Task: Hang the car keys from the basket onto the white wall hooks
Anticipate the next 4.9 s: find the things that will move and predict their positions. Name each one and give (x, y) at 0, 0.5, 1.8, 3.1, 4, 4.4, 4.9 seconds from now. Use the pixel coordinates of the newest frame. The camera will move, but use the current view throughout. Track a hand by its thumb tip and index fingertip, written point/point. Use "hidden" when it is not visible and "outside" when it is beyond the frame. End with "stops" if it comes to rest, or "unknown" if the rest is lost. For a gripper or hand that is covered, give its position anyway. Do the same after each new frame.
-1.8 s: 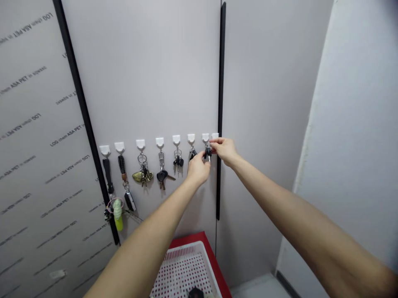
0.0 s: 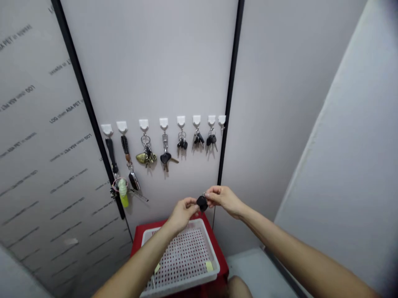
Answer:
lanyard keychain with green charm: (121, 187) (121, 187) (121, 187) (101, 165) (163, 231) stops
car fob with leather strap: (131, 171) (131, 171) (131, 171) (111, 148) hidden hidden hidden
brass key bunch: (147, 155) (147, 155) (147, 155) (138, 152) (185, 239) stops
keys with metal clip: (166, 156) (166, 156) (166, 156) (166, 156) (170, 148) (167, 148) hidden
small black key bunch: (182, 144) (182, 144) (182, 144) (182, 144) (181, 144) (175, 151) hidden
large black car keys: (202, 202) (225, 135) (222, 141) stops
left hand: (198, 207)/(201, 205) (227, 151)/(227, 140) (146, 167)/(122, 139) (108, 134)/(113, 121) (171, 149)/(172, 148) (169, 144)/(173, 145) (193, 162)/(188, 154)
right hand: (205, 194)/(207, 197) (229, 126)/(228, 128) (151, 169)/(164, 135) (132, 129)/(134, 138) (181, 141)/(183, 140) (177, 143)/(172, 148) (213, 144)/(216, 135)

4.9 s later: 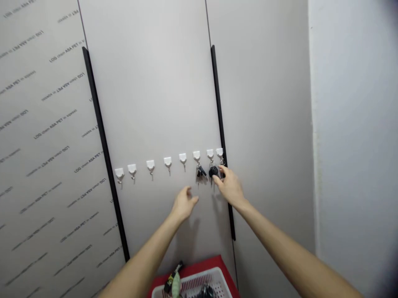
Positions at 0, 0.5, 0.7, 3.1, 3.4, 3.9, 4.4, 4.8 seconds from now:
lanyard keychain with green charm: (175, 281) (175, 281) (175, 281) (175, 281) (175, 281) (175, 281) (175, 281) (173, 295)
black-headed key bunch: (200, 172) (197, 155) (199, 169) hidden hidden hidden hidden hidden
black keys with long blades: (213, 173) (208, 155) (208, 172) hidden hidden hidden hidden hidden
large black car keys: (223, 169) (223, 169) hidden (209, 187) hidden hidden hidden hidden
left hand: (197, 198)/(192, 188) (190, 156)/(194, 159) (193, 165)/(194, 169) outside (164, 282)/(164, 294) (155, 201)/(161, 226) (163, 240)/(165, 258) (168, 280)/(171, 274)
right hand: (213, 178)/(215, 168) (214, 152)/(211, 156) (210, 167)/(209, 173) (204, 186)/(205, 188) (189, 265)/(198, 276) (183, 192)/(182, 217) (168, 228)/(175, 252) (166, 269)/(165, 277)

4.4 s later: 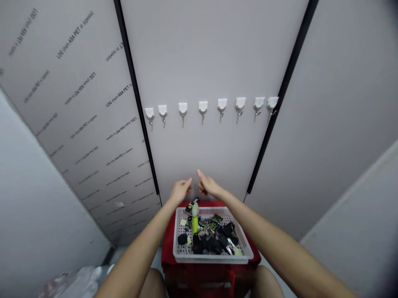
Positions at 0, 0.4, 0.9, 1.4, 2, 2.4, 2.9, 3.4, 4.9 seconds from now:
lanyard keychain with green charm: (195, 217) (195, 215) (193, 208) (180, 193) (160, 176) (144, 161) (154, 166) (156, 169) (156, 169)
left hand: (192, 179)/(192, 192) (192, 206)/(193, 203) (194, 194)/(192, 192) (179, 174)/(186, 175) (165, 148)/(167, 150) (149, 138)/(152, 142) (154, 147)/(155, 145) (191, 229)/(194, 223) (186, 196)/(186, 192)
right hand: (198, 171)/(203, 189) (190, 199)/(189, 203) (188, 182)/(189, 178) (178, 156)/(178, 151) (159, 128)/(156, 126) (149, 122)/(150, 124) (153, 134)/(152, 134) (206, 230)/(202, 229) (192, 194)/(192, 192)

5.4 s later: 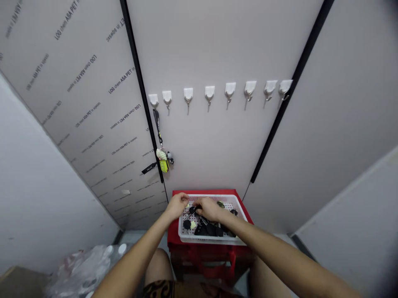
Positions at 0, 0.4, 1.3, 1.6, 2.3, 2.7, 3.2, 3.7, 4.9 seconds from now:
car fob with leather strap: (200, 226) (200, 226) (200, 226) (200, 226) (206, 224) (205, 214) (205, 203) (197, 187) (190, 140)
black keys with long blades: (194, 209) (192, 208) (167, 115) (168, 117) stops
left hand: (185, 203)/(190, 200) (185, 207)/(191, 203) (163, 113)/(168, 114) (166, 120)/(169, 121) (202, 233)/(203, 223) (207, 224)/(203, 221) (205, 210)/(205, 201) (200, 188)/(201, 178) (193, 135)/(196, 134)
right hand: (199, 212)/(193, 209) (200, 210)/(194, 210) (170, 103)/(167, 103) (173, 105)/(168, 105) (214, 223)/(208, 221) (212, 216)/(208, 210) (217, 202)/(208, 197) (207, 192)/(205, 192) (190, 114)/(192, 113)

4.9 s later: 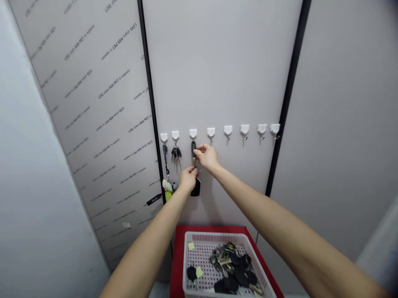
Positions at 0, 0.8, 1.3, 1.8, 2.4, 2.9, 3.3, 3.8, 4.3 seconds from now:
brass key bunch: (222, 257) (221, 257) (214, 246) (209, 225) (214, 165) (211, 158) stops
keys with metal clip: hidden hidden hidden (237, 265) (237, 265) (237, 265) (237, 265) (232, 250) (226, 237)
left hand: (198, 169)/(200, 168) (216, 264)/(218, 255) (211, 238)/(213, 235) (208, 215)/(206, 211) (212, 171)/(214, 159) (208, 171)/(209, 160) (224, 265)/(225, 251) (229, 266)/(232, 256) (224, 237)/(224, 239)
right hand: (195, 150)/(196, 150) (229, 256)/(224, 257) (219, 249)/(213, 250) (216, 218)/(215, 221) (218, 149)/(218, 152) (219, 147)/(216, 144) (237, 253)/(227, 249) (232, 243)/(229, 243) (228, 233)/(223, 231)

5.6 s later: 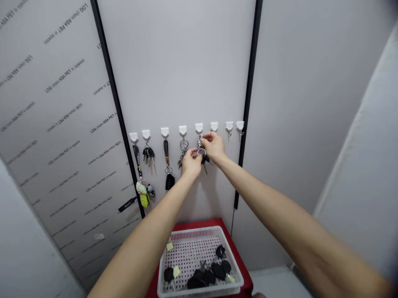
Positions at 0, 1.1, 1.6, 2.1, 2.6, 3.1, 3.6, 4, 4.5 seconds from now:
small black key bunch: (220, 252) (216, 258) (193, 253) (200, 253) (207, 252) (215, 251) (215, 251) (215, 251) (214, 246)
black-headed key bunch: (198, 279) (188, 281) (185, 243) (190, 229) (193, 220) (219, 158) (217, 149) stops
left hand: (201, 157)/(199, 151) (188, 266)/(192, 266) (190, 238)/(190, 230) (192, 216)/(188, 209) (190, 209)/(189, 203) (219, 174)/(221, 159) (215, 164)/(215, 151) (208, 252)/(211, 240) (210, 255)/(212, 239)
right hand: (201, 140)/(202, 140) (219, 251)/(214, 252) (204, 253)/(198, 244) (191, 242)/(192, 238) (198, 228)/(195, 229) (221, 151)/(220, 155) unknown

